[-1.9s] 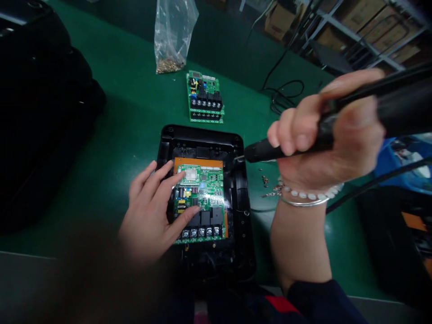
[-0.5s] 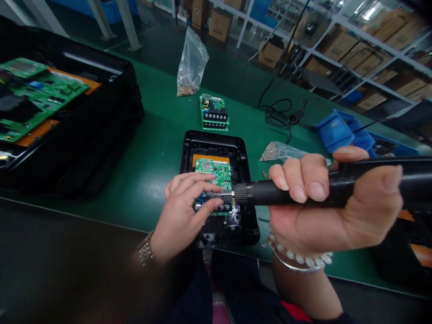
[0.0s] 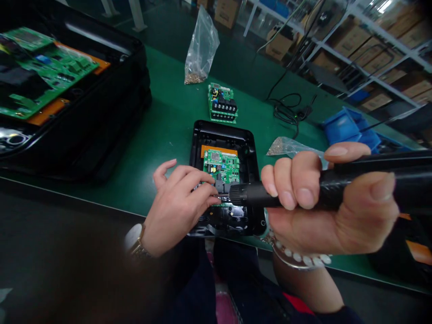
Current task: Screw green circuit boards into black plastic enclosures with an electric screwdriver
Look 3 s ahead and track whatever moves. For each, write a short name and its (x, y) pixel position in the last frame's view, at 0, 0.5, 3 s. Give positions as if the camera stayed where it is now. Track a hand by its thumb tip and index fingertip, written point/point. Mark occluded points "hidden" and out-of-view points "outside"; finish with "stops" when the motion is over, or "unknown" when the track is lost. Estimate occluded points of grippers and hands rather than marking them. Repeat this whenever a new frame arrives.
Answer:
black electric screwdriver: (344, 187) (274, 197) (326, 205)
black plastic enclosure: (225, 180) (219, 177) (224, 191)
left hand: (217, 195)/(213, 196) (220, 239)/(201, 173) (242, 225)/(232, 233)
right hand: (375, 177)/(348, 167) (277, 204)/(270, 185) unknown

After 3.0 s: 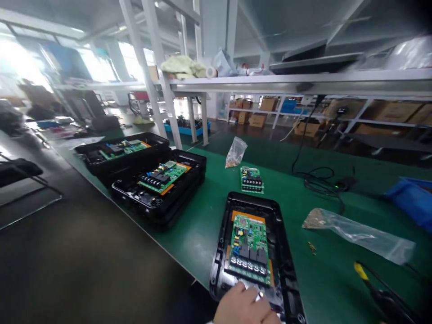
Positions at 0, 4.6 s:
left hand: (276, 313)/(263, 318) (261, 304)/(251, 242)

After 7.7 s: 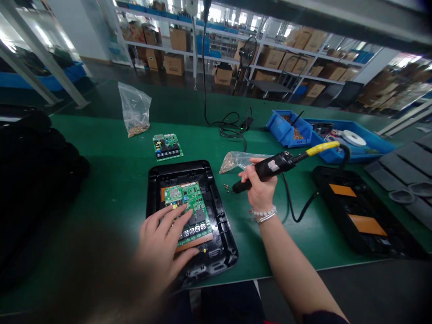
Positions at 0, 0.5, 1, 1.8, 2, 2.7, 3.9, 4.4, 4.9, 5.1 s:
black electric screwdriver: (265, 171) (267, 169) (277, 197) (262, 216) (261, 214) (288, 209) (286, 213) (286, 214) (278, 214) (271, 217)
green circuit board: (188, 212) (178, 211) (162, 218) (165, 219) (169, 218) (181, 213) (183, 213) (184, 212) (185, 218) (184, 220)
left hand: (195, 244)/(191, 213) (183, 242)/(170, 213) (191, 231)/(192, 219) (196, 241)/(191, 237) (199, 243)/(193, 238) (200, 235)/(195, 215) (199, 236)/(192, 212) (195, 234)/(190, 215) (192, 245)/(189, 223) (192, 245)/(190, 222)
right hand: (247, 167)/(251, 161) (250, 164)/(255, 159) (277, 193)/(268, 177) (255, 211)/(245, 191) (256, 215)/(245, 191) (318, 202)/(306, 186) (302, 201)/(302, 189) (301, 203)/(301, 193) (276, 204)/(290, 192) (262, 210)/(282, 198)

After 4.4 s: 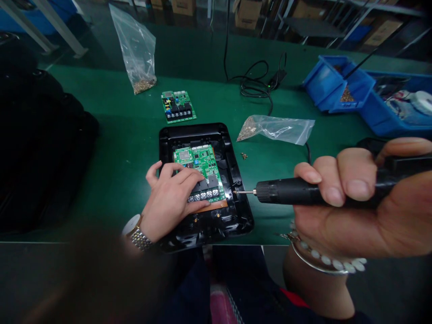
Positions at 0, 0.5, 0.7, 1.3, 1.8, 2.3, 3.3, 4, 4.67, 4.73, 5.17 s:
black electric screwdriver: (358, 187) (340, 187) (326, 189) (288, 200) (275, 199) (257, 213) (254, 207) (253, 210) (254, 219) (263, 218) (257, 211)
green circuit board: (199, 176) (199, 183) (200, 184) (197, 183) (197, 183) (196, 184) (195, 182) (195, 182) (191, 184) stops
left hand: (208, 200)/(204, 180) (205, 209)/(202, 189) (205, 209)/(203, 188) (206, 211)/(204, 188) (205, 210)/(203, 188) (205, 212)/(202, 189) (205, 212)/(202, 188) (205, 213)/(202, 188) (211, 214)/(208, 211) stops

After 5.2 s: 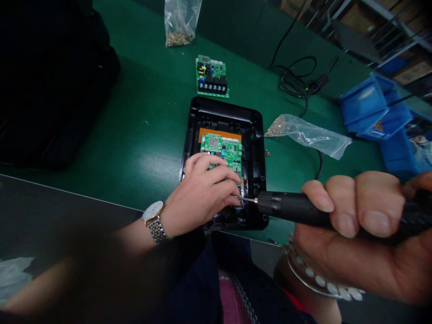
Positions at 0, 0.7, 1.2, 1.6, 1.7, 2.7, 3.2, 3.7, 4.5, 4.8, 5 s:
black electric screwdriver: (358, 218) (357, 217) (343, 222) (333, 215) (331, 215) (377, 195) (365, 128) (431, 127) hidden hidden hidden
left hand: (242, 200)/(236, 197) (228, 207)/(233, 167) (222, 194)/(227, 172) (222, 194)/(227, 173) (222, 195)/(227, 173) (221, 191)/(227, 173) (223, 191)/(227, 171) (233, 189)/(233, 158) (222, 174)/(219, 171) (220, 175)/(218, 172) (218, 176)/(216, 172)

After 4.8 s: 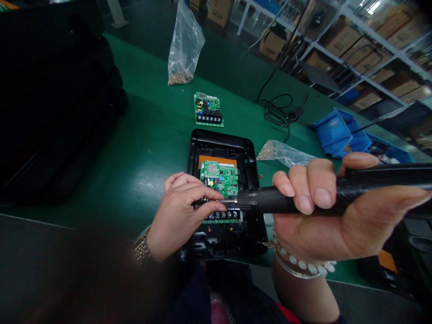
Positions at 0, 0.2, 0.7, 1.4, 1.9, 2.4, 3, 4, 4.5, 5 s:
black electric screwdriver: (344, 193) (340, 192) (306, 174) (247, 106) hidden hidden (221, 117) (201, 119) (199, 117) hidden
green circuit board: (219, 193) (218, 192) (213, 191) (216, 190) (216, 187) (216, 185) (215, 185) (213, 186) (213, 187) (217, 189)
left hand: (223, 204)/(222, 201) (222, 205)/(220, 202) (225, 216)/(212, 173) (210, 187)/(198, 165) (208, 188)/(199, 164) (208, 187)/(199, 162) (208, 188)/(200, 162) (208, 188)/(200, 164) (208, 188)/(200, 165) (208, 184)/(200, 164)

